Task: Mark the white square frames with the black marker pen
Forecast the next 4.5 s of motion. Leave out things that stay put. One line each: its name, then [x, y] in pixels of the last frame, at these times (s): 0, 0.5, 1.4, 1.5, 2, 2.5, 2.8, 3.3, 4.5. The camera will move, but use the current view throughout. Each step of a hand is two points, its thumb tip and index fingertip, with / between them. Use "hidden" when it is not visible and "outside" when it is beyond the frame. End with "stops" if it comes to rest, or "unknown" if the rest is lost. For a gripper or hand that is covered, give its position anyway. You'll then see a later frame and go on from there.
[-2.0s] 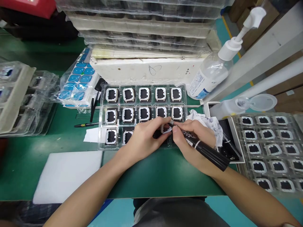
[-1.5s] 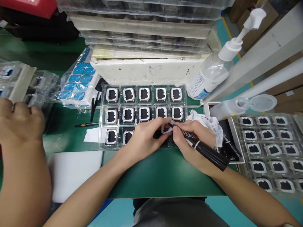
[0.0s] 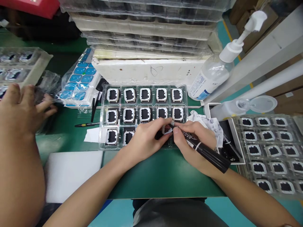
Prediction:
black marker pen: [202, 148] [202, 148] [201, 148] [201, 148] [201, 148] [200, 147] [195, 154] [200, 150] [204, 153]
left hand: [168, 131]/[173, 123] [168, 131]/[173, 122] [168, 131]/[172, 122] [168, 131]/[172, 122] [168, 132]/[172, 122] [168, 133]/[172, 122] [167, 132]/[171, 124] [169, 132]/[172, 124] [171, 136]/[172, 124]

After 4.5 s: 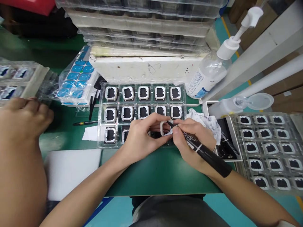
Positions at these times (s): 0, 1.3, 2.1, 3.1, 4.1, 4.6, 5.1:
black marker pen: [201, 149] [207, 159] [205, 167] [201, 173] [192, 162] [198, 156] [198, 150]
left hand: [169, 134]/[170, 122] [174, 136]/[169, 120] [173, 135]/[171, 118] [174, 139]/[171, 116] [164, 134]/[169, 119] stops
right hand: [174, 129]/[175, 134] [177, 133]/[177, 137] [176, 138]/[179, 141] [173, 145]/[176, 151] [168, 136]/[169, 139] [173, 133]/[172, 135] [173, 130]/[174, 131]

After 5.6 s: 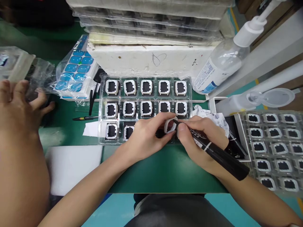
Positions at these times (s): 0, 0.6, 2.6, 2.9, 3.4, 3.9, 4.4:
black marker pen: [211, 149] [217, 151] hidden [232, 161] [244, 168] [234, 165] [224, 156]
white square frame: [170, 125] [172, 125] [162, 139] [162, 144] stops
left hand: [170, 130]/[176, 118] [171, 131]/[175, 117] [174, 142]/[169, 126] [173, 143]/[170, 125] [186, 141]/[180, 126] [188, 138]/[182, 126] [184, 141]/[183, 123]
right hand: [181, 128]/[181, 130] [183, 129]/[186, 136] unknown

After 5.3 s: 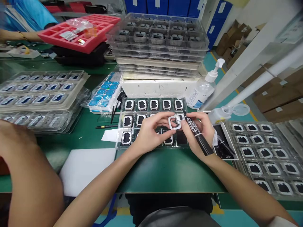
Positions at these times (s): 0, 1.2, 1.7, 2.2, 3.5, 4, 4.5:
white square frame: [174, 122] [168, 119] [171, 123] [170, 123] stops
left hand: [176, 132]/[175, 115] [175, 130]/[169, 114] [177, 132]/[175, 118] [176, 132]/[174, 118] [175, 133]/[173, 121] stops
right hand: [183, 121]/[187, 115] [180, 123]/[188, 116] [180, 122]/[187, 116] [178, 124]/[185, 117] [179, 127]/[181, 126] stops

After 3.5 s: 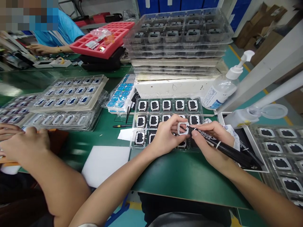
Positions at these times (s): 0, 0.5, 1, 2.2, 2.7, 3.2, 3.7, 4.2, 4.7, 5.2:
black marker pen: [222, 147] [223, 147] [223, 146] [221, 146] [221, 146] [222, 146] [221, 143] stops
white square frame: [183, 129] [183, 129] [184, 128] [183, 126] [184, 126] [183, 125] [180, 117] [187, 124] stops
left hand: [189, 136]/[187, 124] [191, 137]/[187, 124] [190, 138]/[187, 123] [189, 133]/[189, 120] [189, 134]/[188, 121] [190, 135]/[188, 119] [188, 125]/[183, 110] [192, 134]/[192, 117] [192, 135]/[192, 116] [193, 131]/[189, 120]
right hand: [194, 131]/[196, 130] [195, 130]/[197, 130] [196, 130]/[198, 129] [193, 131]/[197, 130] [193, 131]/[196, 129] [193, 131]/[196, 129] [195, 125]/[203, 117] [196, 123]/[197, 117] [194, 124]/[198, 117] [193, 125]/[197, 117]

